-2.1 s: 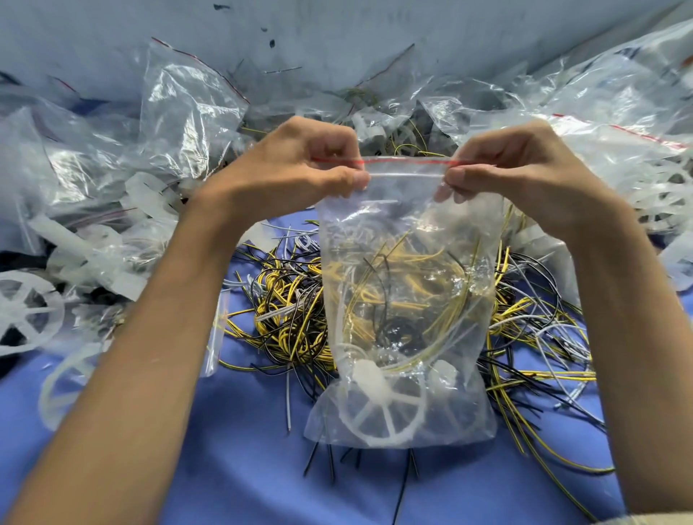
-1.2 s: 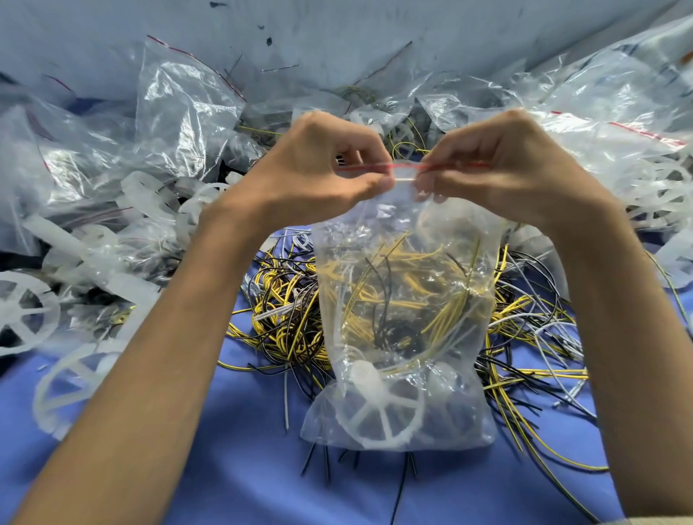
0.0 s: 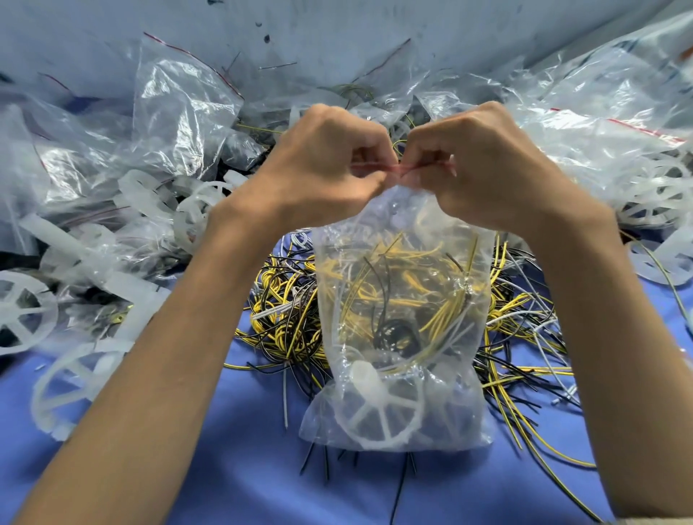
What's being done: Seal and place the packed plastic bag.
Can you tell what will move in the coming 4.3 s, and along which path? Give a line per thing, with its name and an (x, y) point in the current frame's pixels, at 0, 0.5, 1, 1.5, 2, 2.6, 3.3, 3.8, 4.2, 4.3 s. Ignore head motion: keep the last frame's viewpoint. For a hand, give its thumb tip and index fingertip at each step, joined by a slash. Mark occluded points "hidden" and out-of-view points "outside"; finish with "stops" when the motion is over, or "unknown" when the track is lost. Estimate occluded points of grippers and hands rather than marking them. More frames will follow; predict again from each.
left hand: (388, 175)/(392, 173) (356, 197)/(378, 194) (340, 199)/(354, 195) (317, 201)/(335, 201) (321, 209)/(332, 202) (312, 211)/(311, 209) (347, 202)/(341, 203) (360, 191)/(362, 192) (385, 200)/(381, 199) (387, 227)/(371, 222)
right hand: (407, 173)/(400, 175) (411, 204)/(405, 203) (417, 194)/(412, 190) (430, 198)/(423, 191) (438, 201)/(433, 194) (436, 197)/(436, 196) (423, 194)/(420, 192) (405, 189)/(400, 185) (390, 192)/(391, 194) (390, 182)/(392, 186)

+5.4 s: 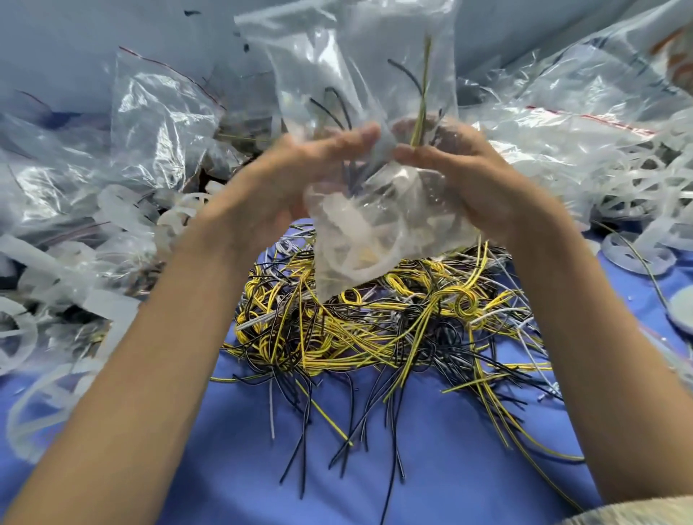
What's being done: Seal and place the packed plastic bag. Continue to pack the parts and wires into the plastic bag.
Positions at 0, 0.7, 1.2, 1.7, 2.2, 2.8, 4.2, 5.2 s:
clear zip bag packed with wheels and wires: (370, 146) (362, 149) (503, 148) (511, 150) (500, 144) stops
clear zip bag with red seal: (163, 121) (163, 121) (163, 121) (163, 121) (163, 121) (165, 113) (301, 237) (294, 258)
left hand: (380, 136)/(392, 148) (364, 148)/(357, 153) (342, 134)/(346, 157) (329, 160)/(331, 180) (246, 174)/(245, 185) (191, 184)/(170, 165) (296, 218)/(305, 230) (345, 171)/(336, 200)
right hand: (397, 156)/(386, 143) (387, 156)/(381, 156) (510, 135)/(540, 132) (535, 152)/(573, 140) (407, 155)/(403, 140) (324, 227)/(322, 226) (391, 205)/(379, 176) (356, 257)/(333, 240)

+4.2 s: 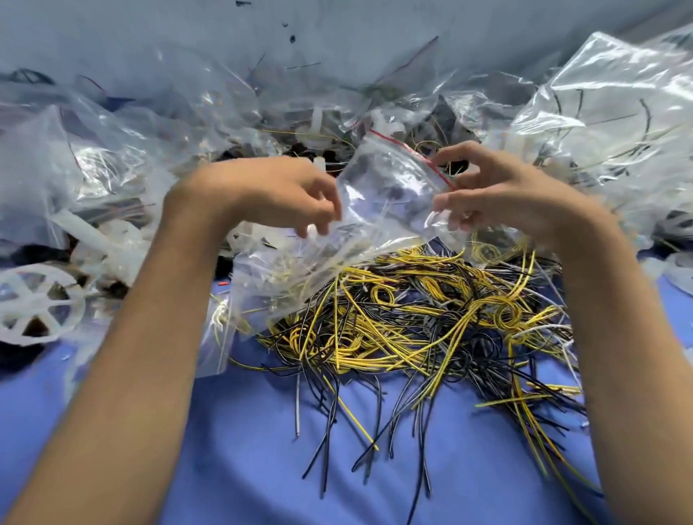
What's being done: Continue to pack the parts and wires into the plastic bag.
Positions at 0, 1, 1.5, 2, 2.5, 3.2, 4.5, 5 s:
clear zip bag with red seal: (341, 233) (335, 254) (306, 272) (299, 279) (296, 283) (312, 276) (311, 273) (297, 276)
white plastic wheel with stem: hidden hidden hidden (321, 187) (334, 165) (365, 248) (279, 291) (269, 295)
left hand: (335, 213)/(343, 226) (391, 168)/(378, 197) (339, 214)/(321, 227) (316, 250)/(301, 253) (310, 241)/(309, 239) (352, 195)/(356, 203) (332, 237)/(326, 246) (308, 258)/(301, 256)
right hand: (436, 206)/(424, 174) (397, 258)/(372, 238) (372, 215)/(363, 219) (328, 201)/(319, 164) (328, 170)/(326, 146) (355, 232)/(362, 220) (363, 190)/(342, 200) (277, 205)/(266, 192)

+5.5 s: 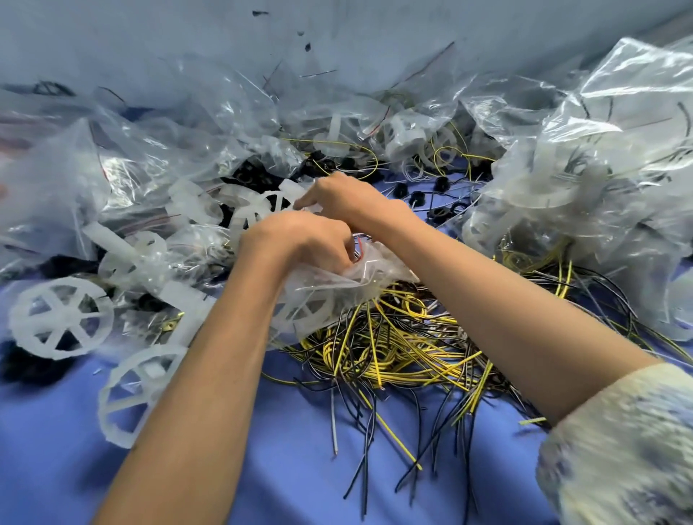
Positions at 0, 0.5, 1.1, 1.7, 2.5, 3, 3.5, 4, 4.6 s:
clear zip bag with red seal: (325, 290) (341, 285) (354, 280) (353, 267) (363, 271) (372, 268) (363, 268) (351, 280) (297, 264)
white plastic wheel with stem: (303, 306) (300, 308) (302, 304) (297, 299) (299, 300) (304, 301) (297, 298) (294, 299) (223, 278)
white plastic wheel with stem: (295, 198) (398, 150) (448, 190) (427, 226) (369, 254) (373, 258) (347, 286) (346, 286) (278, 287)
left hand: (342, 271)/(336, 270) (339, 259)/(339, 267) (382, 205)/(399, 214) (364, 180)/(400, 176) (382, 167)/(411, 161) (407, 157)/(450, 141) (370, 140)/(406, 119) (374, 238)/(347, 252) (284, 216)/(286, 224)
right hand: (310, 205)/(299, 204) (407, 142)/(383, 101) (461, 177)/(447, 134) (436, 220)/(421, 201) (403, 175)/(389, 214) (398, 204)/(393, 238) (400, 185)/(386, 201) (397, 223)/(400, 238) (346, 225)/(342, 254)

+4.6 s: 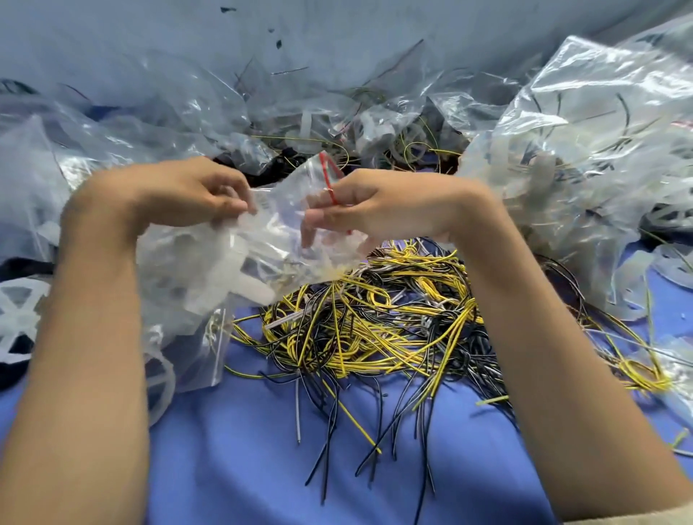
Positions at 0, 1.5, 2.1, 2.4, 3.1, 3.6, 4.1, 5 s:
clear zip bag with red seal: (249, 254) (263, 256) (276, 264) (276, 264) (276, 264) (276, 264) (283, 258) (291, 259)
white plastic wheel with stem: (227, 276) (255, 261) (263, 265) (263, 265) (263, 265) (263, 265) (268, 268) (265, 284)
knotted yellow wire bundle: hidden (345, 285) (368, 217) (360, 200) (364, 213) (358, 193) (355, 192) (289, 244)
left hand: (247, 210)/(249, 218) (283, 175)/(327, 131) (330, 182)/(349, 195) (359, 187)/(367, 206) (379, 193)/(368, 204) (351, 188)/(355, 189) (337, 178)/(341, 182) (342, 180)/(375, 175)
right hand: (303, 215)/(302, 245) (330, 274)/(339, 272) (400, 187)/(394, 196) (404, 168)/(396, 172) (360, 194)/(376, 215) (358, 180)/(353, 154) (376, 191)/(354, 163) (351, 235)/(333, 249)

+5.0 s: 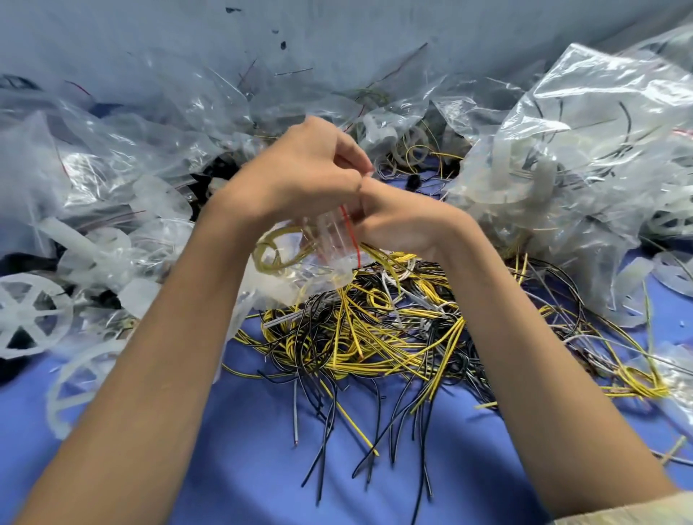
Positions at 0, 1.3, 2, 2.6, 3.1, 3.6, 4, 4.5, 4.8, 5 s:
clear zip bag with red seal: (292, 260) (283, 252) (291, 258) (295, 258) (304, 275) (304, 275) (301, 269) (298, 266) (300, 270) (306, 274)
white plastic wheel with stem: (265, 284) (244, 274) (253, 281) (256, 282) (265, 293) (265, 293) (260, 291) (258, 289) (260, 291) (268, 295)
knotted yellow wire bundle: (290, 245) (265, 276) (270, 278) (271, 281) (282, 285) (282, 285) (273, 285) (271, 282) (273, 284) (282, 286)
knotted black wire bundle: hidden hidden (372, 256) (380, 213) (400, 170) (379, 182) (373, 169) (373, 151) (367, 155) (363, 153)
left hand: (345, 181)/(377, 177) (305, 145)/(330, 144) (306, 158)/(332, 163) (313, 173)/(369, 152) (388, 192)/(384, 159) (368, 189)/(354, 215) (361, 173)/(356, 197) (363, 142)/(354, 181) (360, 158)/(344, 190) (364, 174)/(362, 194)
right hand: (353, 236)/(334, 251) (344, 185)/(349, 190) (368, 266)/(359, 252) (383, 214)/(383, 211) (405, 147)/(417, 186) (388, 176)/(400, 188) (382, 174)/(389, 186) (378, 170)/(350, 184) (371, 168)/(339, 166) (366, 167)/(338, 171)

